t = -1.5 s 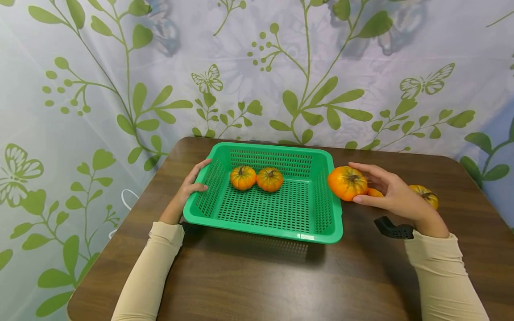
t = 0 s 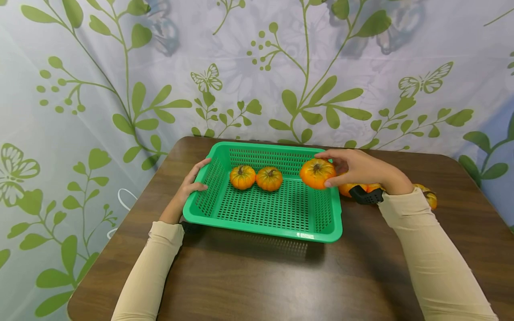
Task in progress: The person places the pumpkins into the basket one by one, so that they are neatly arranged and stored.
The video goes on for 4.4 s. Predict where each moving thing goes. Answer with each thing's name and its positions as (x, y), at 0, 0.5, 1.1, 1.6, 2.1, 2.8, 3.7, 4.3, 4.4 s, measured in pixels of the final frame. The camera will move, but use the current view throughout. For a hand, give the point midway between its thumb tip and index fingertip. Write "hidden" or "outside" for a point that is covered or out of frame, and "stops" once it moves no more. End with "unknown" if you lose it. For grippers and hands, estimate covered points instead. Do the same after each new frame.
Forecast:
small orange pumpkin: (318, 173) (308, 172) (299, 172) (297, 177) (294, 181) stops
right hand: (325, 171) (314, 170) (303, 170) (302, 174) (299, 178) (300, 178) (307, 173) (325, 165) (328, 165)

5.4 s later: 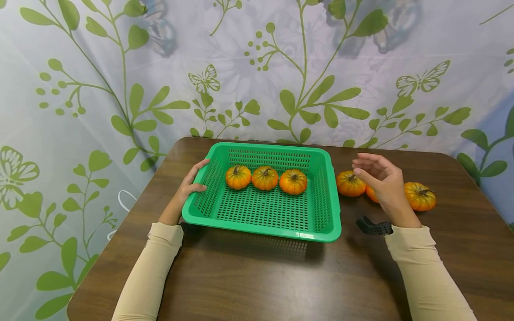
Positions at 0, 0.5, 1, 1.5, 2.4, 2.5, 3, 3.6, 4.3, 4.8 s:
small orange-green pumpkin: (418, 196) (418, 196) (418, 196) (418, 196) (418, 196) (418, 196) (418, 196) (422, 191) (421, 176) (408, 173)
right hand: (362, 164) (382, 166) (403, 169) (436, 171) (435, 191) (432, 191) (428, 194) (433, 189) (433, 175) (418, 171)

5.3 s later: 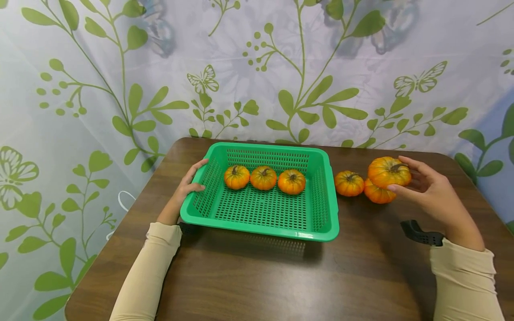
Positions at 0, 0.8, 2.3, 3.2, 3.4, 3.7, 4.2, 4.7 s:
small orange-green pumpkin: (390, 173) (361, 179) (316, 185) (293, 182) (286, 183) (277, 184) (264, 190) (251, 197)
right hand: (400, 171) (371, 177) (323, 183) (298, 181) (291, 181) (282, 182) (267, 187) (254, 194)

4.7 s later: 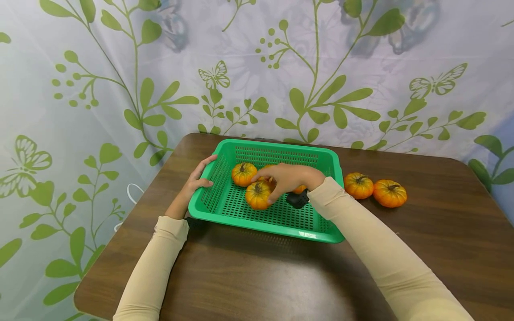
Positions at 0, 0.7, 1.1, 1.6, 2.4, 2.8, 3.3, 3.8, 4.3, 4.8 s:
small orange-green pumpkin: (259, 195) (247, 199) (238, 198) (233, 195) stops
right hand: (262, 192) (250, 196) (242, 193) (237, 191) (247, 187) (254, 183) (262, 181) (281, 172) (305, 163) (328, 158)

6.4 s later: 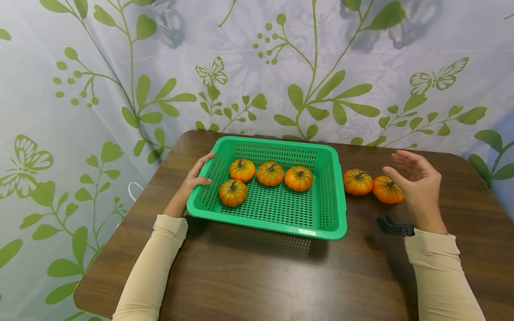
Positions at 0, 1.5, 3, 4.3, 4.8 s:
small orange pumpkin: (389, 189) (391, 189) (399, 176) (376, 173) (363, 175)
right hand: (396, 161) (403, 186) (411, 176) (387, 172) (373, 173)

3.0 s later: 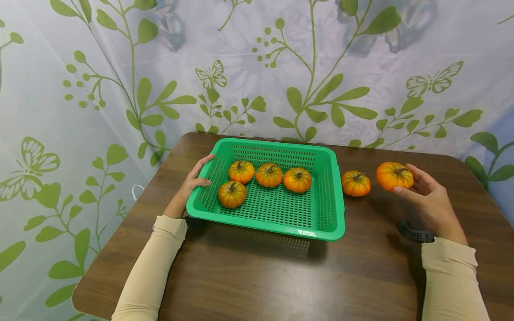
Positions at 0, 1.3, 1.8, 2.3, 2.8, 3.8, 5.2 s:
small orange pumpkin: (394, 177) (371, 172) (358, 174) (344, 177) (330, 182) (301, 189) (272, 199)
right hand: (408, 177) (384, 173) (370, 174) (356, 177) (341, 183) (308, 188) (275, 197)

